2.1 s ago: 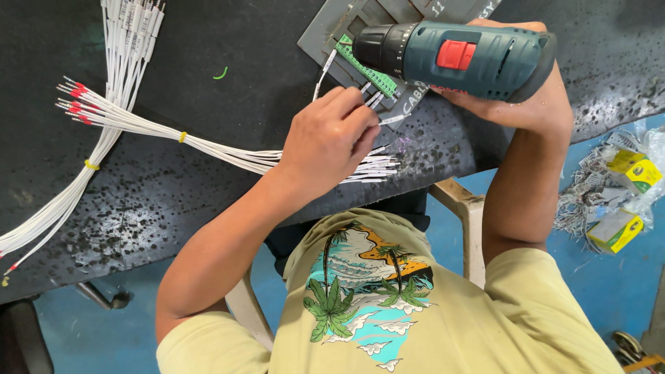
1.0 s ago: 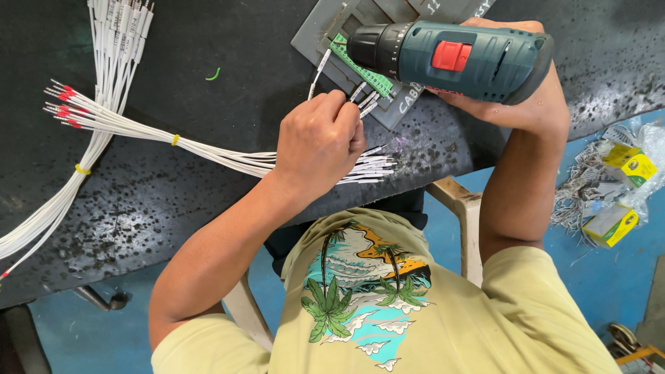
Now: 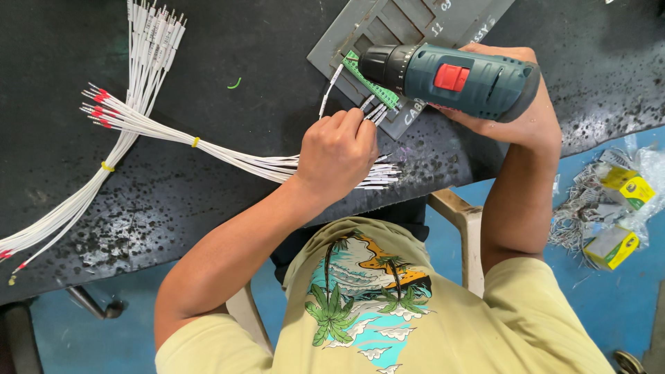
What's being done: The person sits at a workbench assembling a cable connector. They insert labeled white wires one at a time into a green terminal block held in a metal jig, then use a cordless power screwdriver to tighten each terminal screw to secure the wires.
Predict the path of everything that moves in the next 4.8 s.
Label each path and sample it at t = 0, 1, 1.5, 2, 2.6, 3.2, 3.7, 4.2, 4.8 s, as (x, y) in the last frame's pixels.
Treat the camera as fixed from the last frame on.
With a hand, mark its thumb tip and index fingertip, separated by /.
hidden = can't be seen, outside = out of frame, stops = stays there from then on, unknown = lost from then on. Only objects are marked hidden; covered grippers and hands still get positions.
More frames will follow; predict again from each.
teal cordless screwdriver: (450, 79) (499, 124) (467, 127) (487, 118) (494, 131) (501, 111) stops
left hand: (367, 136)/(359, 143) (364, 128)/(360, 128) (364, 127)/(360, 126) (366, 132)/(363, 126) (364, 175)/(355, 169) (357, 119)/(353, 121) (370, 115)/(362, 106) (368, 114)/(370, 115) (359, 117)/(364, 107)
right hand: (436, 111)/(445, 87) (490, 157)/(488, 130) (501, 151)/(515, 113) (514, 142)/(495, 99) (500, 148)/(488, 110) (490, 138)/(487, 97) stops

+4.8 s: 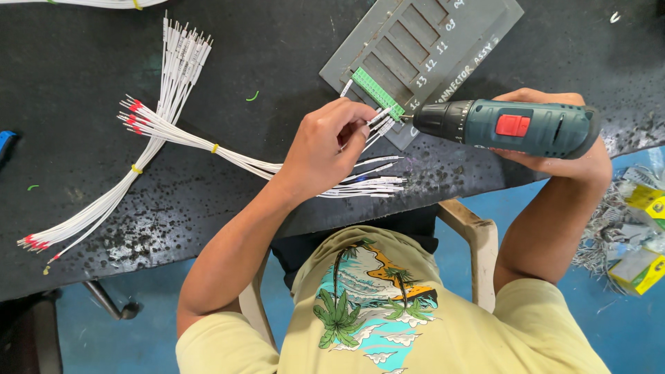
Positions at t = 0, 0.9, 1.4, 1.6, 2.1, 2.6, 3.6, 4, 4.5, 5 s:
teal cordless screwdriver: (505, 126) (525, 124) (525, 124) (520, 135) (487, 96) (480, 92) (471, 86) (480, 81) (480, 91) (482, 96)
labeled white wire: (379, 115) (351, 98) stops
labeled white wire: hidden hidden hidden hidden hidden hidden hidden (395, 160) (388, 135) (378, 121)
left hand: (366, 128)/(371, 119) (342, 112)/(333, 114) (344, 111)/(336, 111) (346, 109)/(338, 109) (348, 109)/(339, 110) (349, 111)/(341, 109) (378, 160)/(372, 151) (384, 167)/(376, 161) (371, 152)/(367, 146) (364, 138)/(355, 142)
right hand: (497, 150)/(493, 112) (505, 146)/(507, 111) (507, 146)/(504, 112) (507, 157)/(508, 135) (471, 132)/(473, 104) (468, 127)/(468, 104) (479, 123)/(485, 93) (460, 118)/(467, 92) (463, 125)/(471, 98) (463, 128)/(471, 100)

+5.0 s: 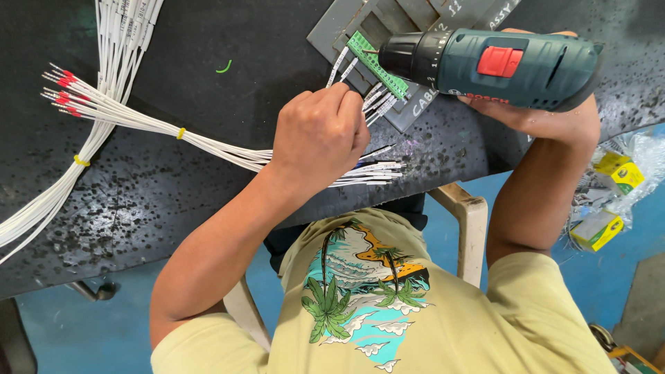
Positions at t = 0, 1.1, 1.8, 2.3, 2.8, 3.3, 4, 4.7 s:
teal cordless screwdriver: (490, 66) (489, 62) (511, 105) (503, 96) (471, 89) (506, 97) (509, 100) (524, 95)
labeled white wire: hidden hidden hidden hidden hidden (381, 151) (351, 74) (357, 81)
left hand: (357, 116)/(347, 121) (359, 113)/(350, 117) (358, 113)/(351, 117) (359, 113)/(352, 116) (359, 110)/(352, 115) (368, 160)/(361, 154) (340, 88)/(333, 91) (344, 97)/(334, 100)
right hand: (466, 104)/(478, 72) (466, 102)/(477, 69) (491, 140)/(495, 113) (498, 135)/(503, 106) (531, 125)/(492, 73) (506, 131)/(502, 95) (491, 122)/(498, 89) (501, 122)/(508, 84)

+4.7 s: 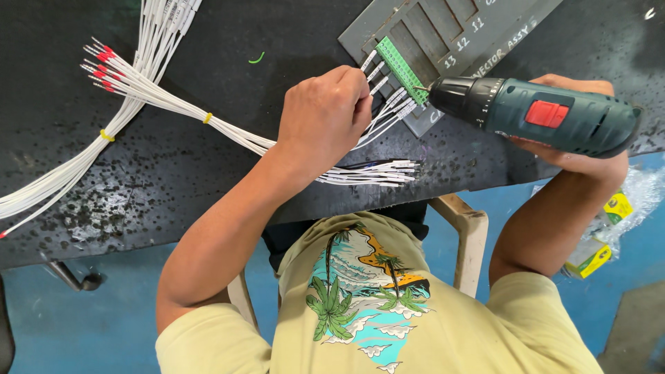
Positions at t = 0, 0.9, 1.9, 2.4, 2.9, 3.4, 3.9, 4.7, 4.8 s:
teal cordless screwdriver: (535, 112) (531, 109) (490, 72) (507, 77) (509, 91) (511, 92) stops
labeled white wire: hidden hidden hidden hidden (413, 137) (392, 97) (394, 97) (394, 99) (388, 100)
left hand: (365, 99)/(355, 100) (371, 93)/(362, 93) (368, 97)/(361, 96) (390, 150)/(382, 143) (393, 146)/(386, 141) (376, 114)/(371, 112) (381, 116)/(378, 113) (374, 114)/(364, 117) (373, 111)/(362, 114)
right hand: (512, 136)/(521, 101) (498, 141)/(514, 113) (532, 114)/(514, 34) (514, 118)/(529, 88) (486, 126)/(499, 101) (493, 129)/(502, 97) (494, 129)/(505, 95) (489, 126)/(504, 98) (489, 125)/(504, 98)

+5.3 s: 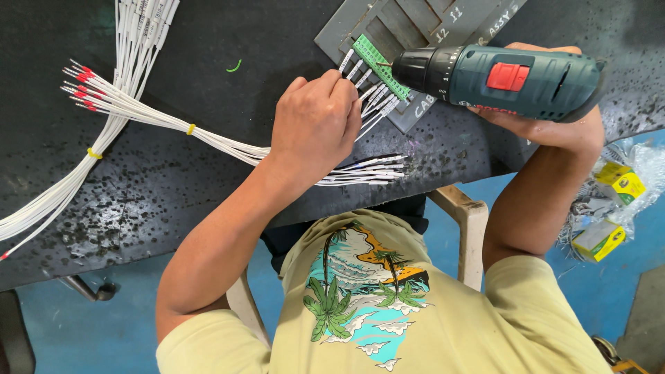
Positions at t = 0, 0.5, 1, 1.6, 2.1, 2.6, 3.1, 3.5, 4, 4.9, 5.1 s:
teal cordless screwdriver: (500, 80) (496, 82) (506, 101) (499, 87) (463, 91) (502, 90) (498, 94) (499, 97) (504, 97) (514, 95) (513, 95)
labeled white wire: hidden hidden hidden hidden hidden hidden (378, 114) (366, 83) stops
left hand: (356, 101)/(346, 107) (363, 97)/(352, 104) (362, 96)/(352, 102) (362, 96)/(351, 103) (361, 96)/(353, 99) (378, 164)/(367, 155) (366, 125)/(360, 125) (355, 98)/(347, 99) (354, 92)/(345, 95) (350, 98)/(342, 101) (351, 98)/(343, 100)
right hand: (484, 117)/(492, 88) (478, 117)/(483, 94) (483, 134)/(495, 114) (527, 121)/(503, 64) (511, 117)/(486, 67) (496, 126)/(492, 94) (486, 118)/(495, 96) (484, 119)/(492, 88) (485, 121)/(492, 83) (490, 119)/(500, 84) (493, 122)/(502, 86)

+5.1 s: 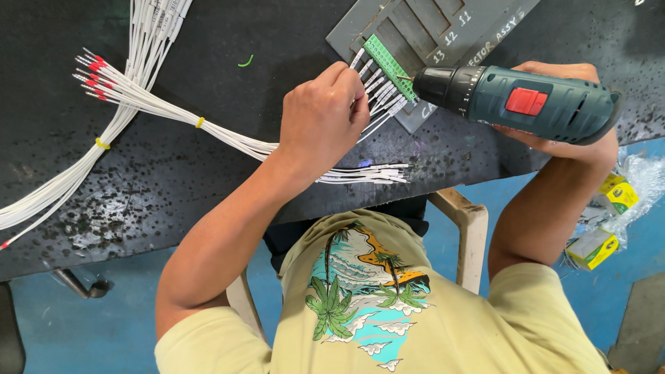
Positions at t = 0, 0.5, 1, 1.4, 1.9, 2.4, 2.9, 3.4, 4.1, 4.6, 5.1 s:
teal cordless screwdriver: (516, 101) (513, 110) (512, 104) (511, 105) (512, 97) (484, 60) (484, 69) (491, 91) (504, 90) stops
labeled white wire: hidden hidden hidden hidden hidden hidden hidden hidden (405, 142) (370, 95) (373, 92)
left hand: (359, 98)/(351, 100) (359, 99)/(352, 101) (361, 99)/(355, 102) (360, 100)/(356, 102) (362, 99)/(357, 102) (359, 98)/(355, 101) (371, 112)/(368, 106) (383, 178)/(375, 166) (386, 154)/(382, 147) (359, 105)/(355, 104) (362, 107)/(354, 107)
right hand: (496, 126)/(506, 92) (488, 137)/(497, 117) (481, 132)/(493, 113) (484, 135)/(499, 117) (500, 129)/(504, 103) (521, 103)/(492, 36) (504, 117)/(492, 69) (484, 125)/(496, 89) (487, 120)/(494, 91) (482, 117)/(491, 84) (485, 120)/(493, 86)

